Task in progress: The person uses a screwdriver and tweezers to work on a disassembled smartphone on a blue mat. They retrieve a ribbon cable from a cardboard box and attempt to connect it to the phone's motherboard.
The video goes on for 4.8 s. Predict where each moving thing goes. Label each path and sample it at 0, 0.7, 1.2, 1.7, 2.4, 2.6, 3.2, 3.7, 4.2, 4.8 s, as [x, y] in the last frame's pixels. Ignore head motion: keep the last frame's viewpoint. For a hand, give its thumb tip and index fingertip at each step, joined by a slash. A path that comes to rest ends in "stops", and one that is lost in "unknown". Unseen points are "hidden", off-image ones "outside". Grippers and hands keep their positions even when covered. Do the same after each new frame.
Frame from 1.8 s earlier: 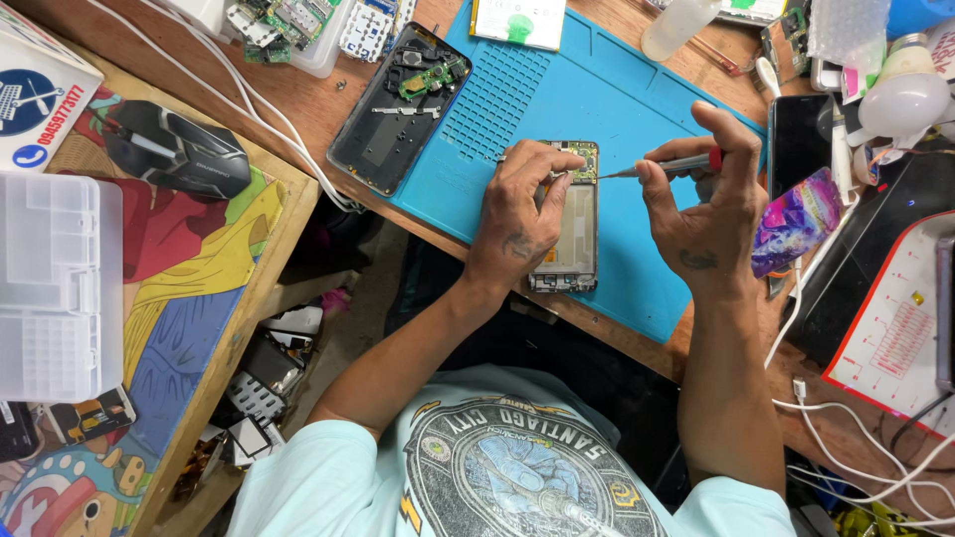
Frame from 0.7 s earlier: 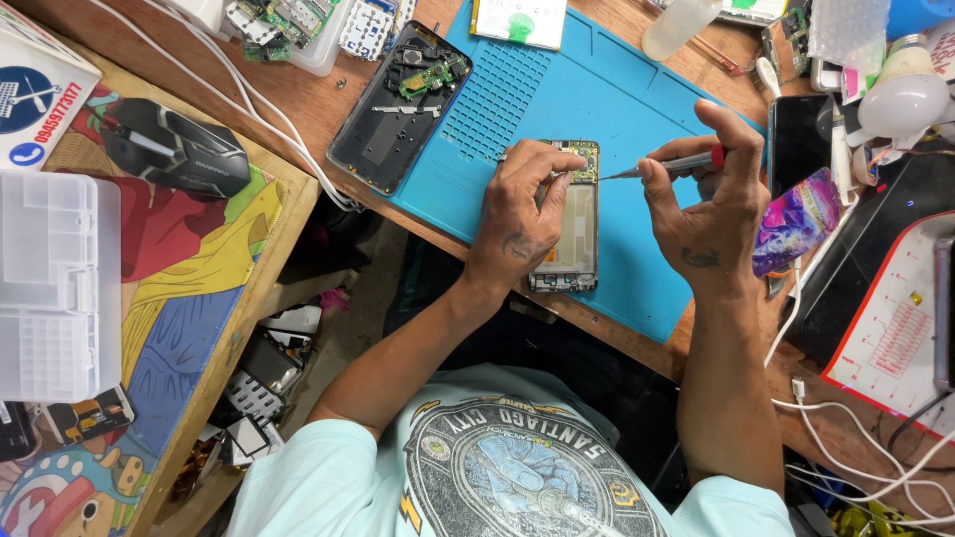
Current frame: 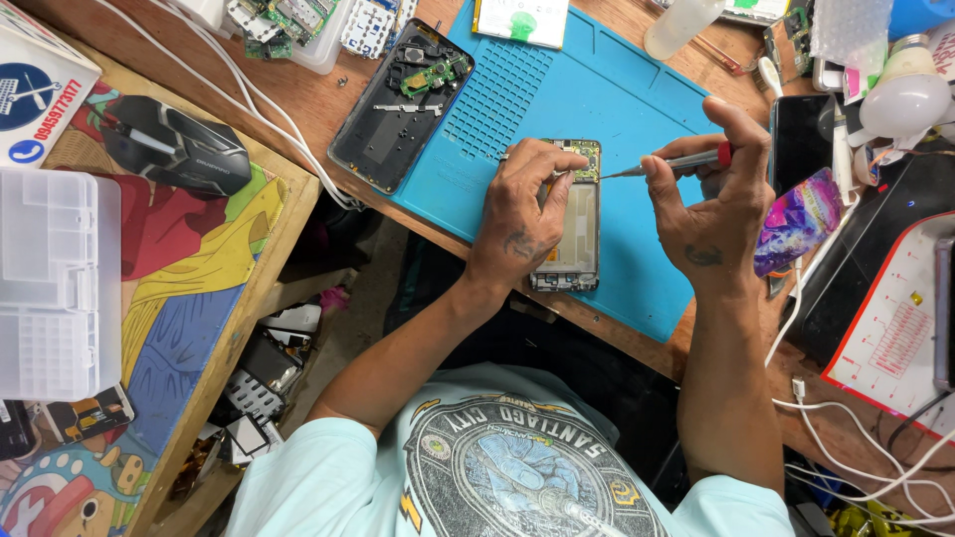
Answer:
silver screwdriver with red cap: [679, 163] [681, 160] [681, 158] [680, 159] [700, 154] [697, 153] [706, 135] [695, 131] [683, 133] [677, 134]
left hand: [572, 178]/[582, 164] [574, 180]/[584, 164] [573, 180]/[584, 164] [572, 180]/[582, 164] [613, 188]/[606, 168] [606, 180]/[600, 176] [488, 127]/[507, 114] [399, 49]/[395, 43] [416, 63]/[416, 29] [441, 89]/[418, 62]
right hand: [644, 154]/[710, 115] [644, 152]/[711, 113] [644, 151]/[711, 112] [645, 151]/[709, 112] [663, 147]/[737, 109] [667, 151]/[737, 109] [691, 137]/[745, 101] [694, 144]/[719, 138] [677, 146]/[695, 139] [671, 149]/[691, 137]

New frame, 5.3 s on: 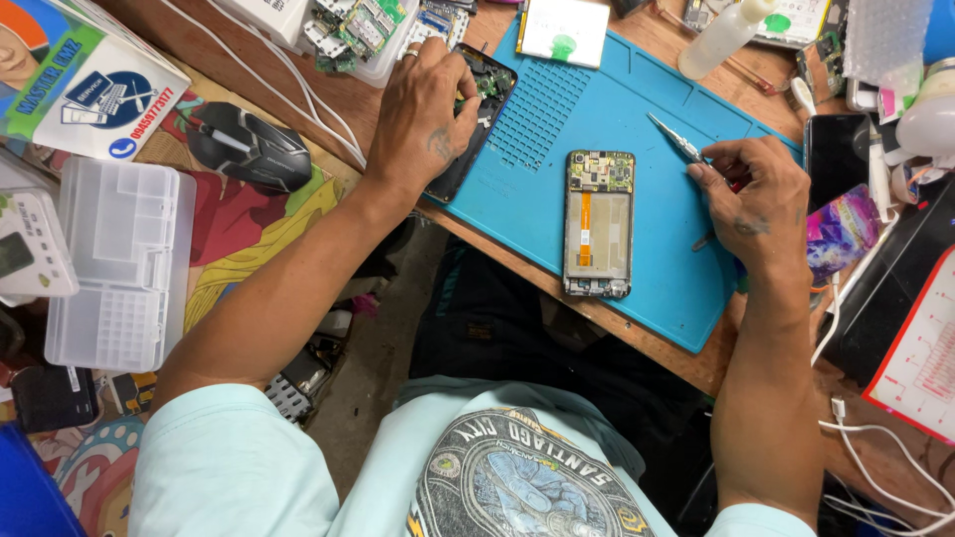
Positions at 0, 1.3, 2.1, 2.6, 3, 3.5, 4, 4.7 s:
small green circuit board: [477, 90] [486, 60] [657, 251] [619, 297] [602, 289] stops
left hand: [479, 99]/[464, 94] [480, 56]/[479, 62] [598, 328]/[590, 282] [582, 316]/[582, 274] [585, 312]/[578, 276] [580, 309]/[577, 278] [575, 305]/[577, 280] [571, 306]/[571, 287]
right hand: [692, 168]/[710, 152] [697, 160]/[718, 146] [677, 242]/[685, 239] [642, 310]/[636, 302] [632, 309]/[622, 296] [635, 314]/[615, 296] [619, 304]/[634, 298] [619, 300]/[626, 284]

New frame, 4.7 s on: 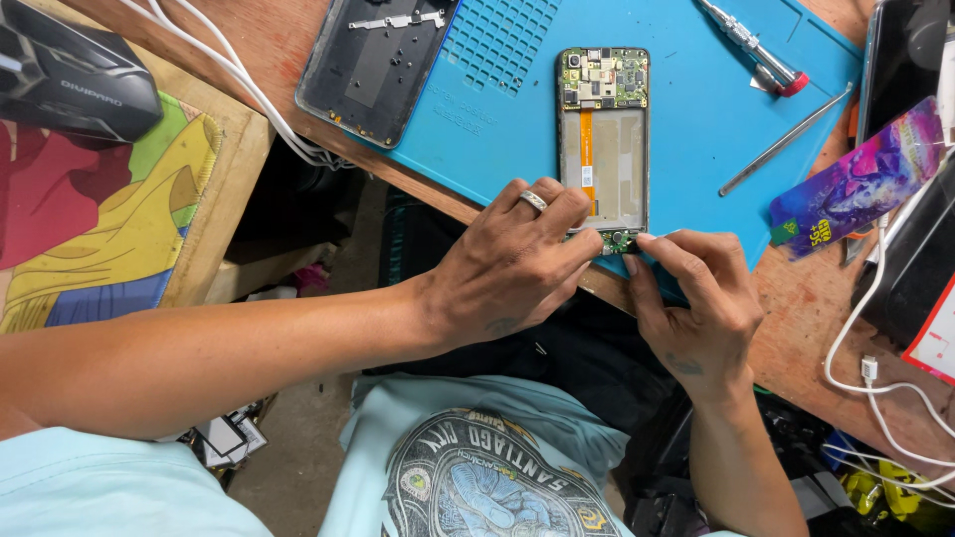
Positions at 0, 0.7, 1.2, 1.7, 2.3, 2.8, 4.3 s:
metal tweezers: [786, 140] [786, 140] [770, 170] [765, 192] [738, 238] [730, 235] [742, 202]
small green circuit board: [615, 242] [613, 244] [611, 216] [600, 210] [593, 203] [592, 205] [582, 201]
disassembled smartphone: [604, 151] [598, 152] [599, 120] [596, 114] [592, 110] stops
left hand: [570, 265]/[573, 242] [572, 263]/[574, 248] [568, 229]/[575, 213] [559, 232]/[588, 212] [560, 228]/[591, 203] [558, 226]/[592, 204] [563, 223]/[599, 192]
right hand: [631, 255]/[647, 237] [721, 223]/[741, 193] [805, 167]/[790, 158] [721, 193]/[737, 182] [662, 227]/[675, 212] [653, 228]/[664, 212] [667, 203]/[684, 187]

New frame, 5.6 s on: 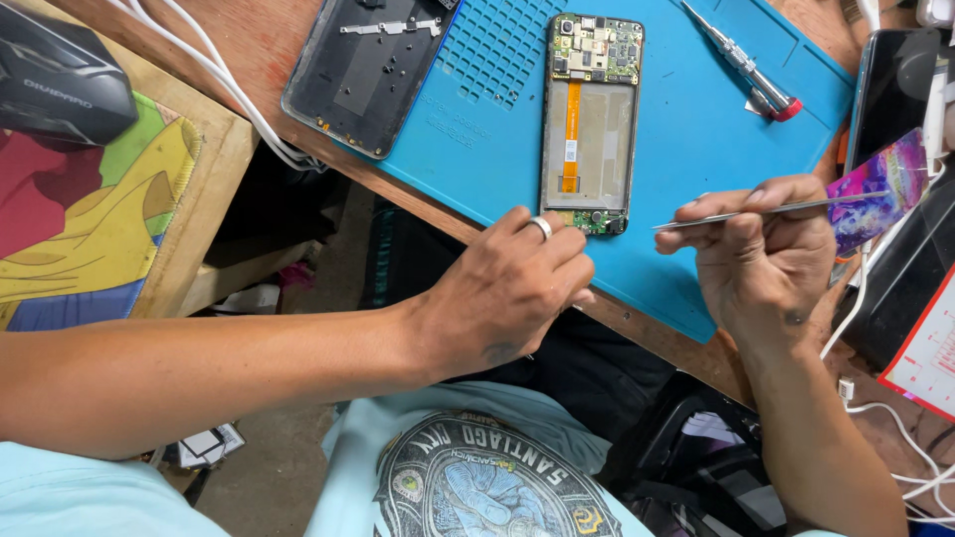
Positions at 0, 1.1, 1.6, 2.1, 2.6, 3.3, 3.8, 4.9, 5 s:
metal tweezers: [768, 210] [725, 230] [724, 230] [720, 224] [726, 213] [733, 216] [733, 217] [724, 217] [723, 216]
left hand: [591, 299]/[566, 287] [566, 264]/[576, 238] [570, 245]/[597, 203] [563, 234]/[594, 213] [567, 222]/[591, 207] [559, 253]/[594, 202] stops
right hand: [732, 219]/[749, 206] [656, 226]/[695, 211] [653, 223]/[689, 209] [655, 220]/[693, 203] [660, 212]/[703, 201] [660, 211]/[701, 199] [657, 215]/[696, 197] [648, 212]/[686, 198] [647, 213]/[685, 199]

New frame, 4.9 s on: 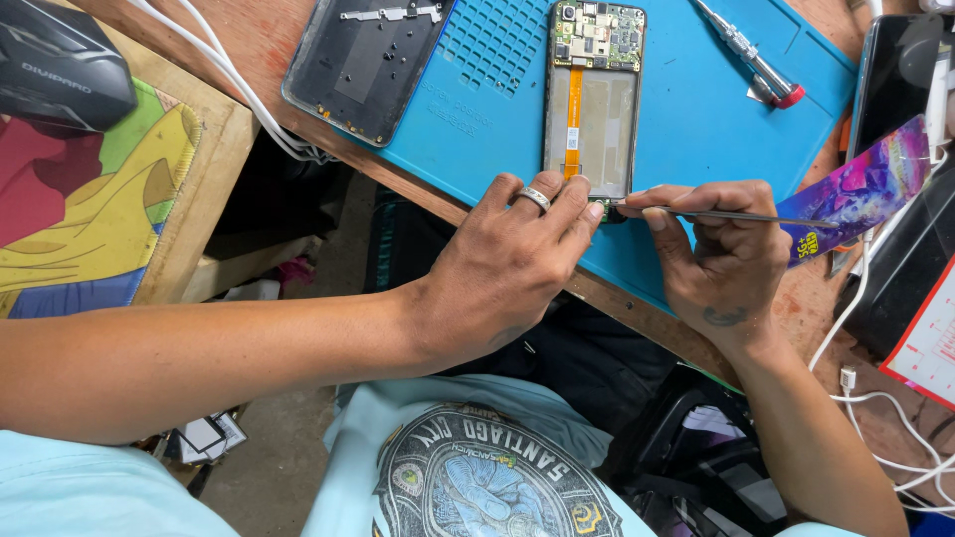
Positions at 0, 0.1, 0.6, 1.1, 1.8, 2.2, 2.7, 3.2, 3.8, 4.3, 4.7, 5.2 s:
metal tweezers: [728, 215] [727, 214] [732, 214] [727, 213] [730, 223] [724, 215] [721, 171] [714, 154] stops
small green circuit board: [601, 207] [601, 206] [606, 209] [600, 210] [598, 213] [595, 210] [595, 179] stops
disassembled smartphone: [592, 112] [593, 111] [596, 110] [590, 109] [593, 113] [587, 111] [603, 81] stops
left hand: [559, 251]/[588, 199] [558, 249]/[591, 199] [560, 250]/[591, 202] [553, 249]/[587, 199] [545, 250]/[579, 205] [549, 251]/[571, 212] [560, 248]/[618, 207] [357, 354]/[362, 344] [152, 468]/[111, 484] [95, 449]/[59, 469] [78, 478]/[58, 494] [133, 439]/[129, 445]
right hand: [651, 209]/[690, 195] [650, 210]/[689, 196] [656, 212]/[699, 201] [654, 210]/[694, 197] [653, 214]/[696, 198] [657, 213]/[699, 196] [697, 220]/[765, 168] [675, 213]/[705, 180] [696, 170]/[709, 180] [700, 159]/[704, 170] [702, 151]/[700, 159] [696, 158]/[703, 153]

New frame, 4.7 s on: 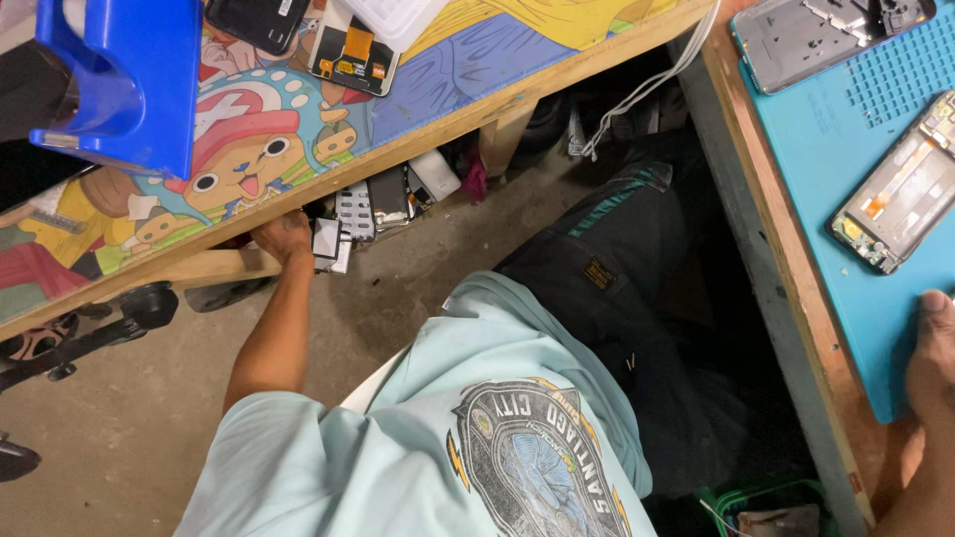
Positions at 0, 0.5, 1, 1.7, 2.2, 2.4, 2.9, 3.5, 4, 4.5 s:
cardboard box of ribbon cables: [269, 239] [309, 226] [483, 227] outside outside [935, 423] [923, 462] [794, 401] [857, 406] outside
left hand: [293, 184]/[276, 182] [344, 190]/[335, 192] [498, 257]/[478, 261] [749, 386]/[746, 372] [778, 500]/[757, 459] [814, 401]/[801, 392] [742, 328]/[714, 326] [718, 344]/[741, 308] [725, 310]/[751, 300] [774, 360]/[849, 324]
right hand: [931, 306]/[909, 317] [921, 307]/[918, 312] outside [898, 398]/outside [882, 421]/[900, 412] [878, 430]/[893, 425] [829, 429]/[813, 419] [758, 350]/[764, 338] [786, 442]/[784, 420] [830, 449]/[854, 436]

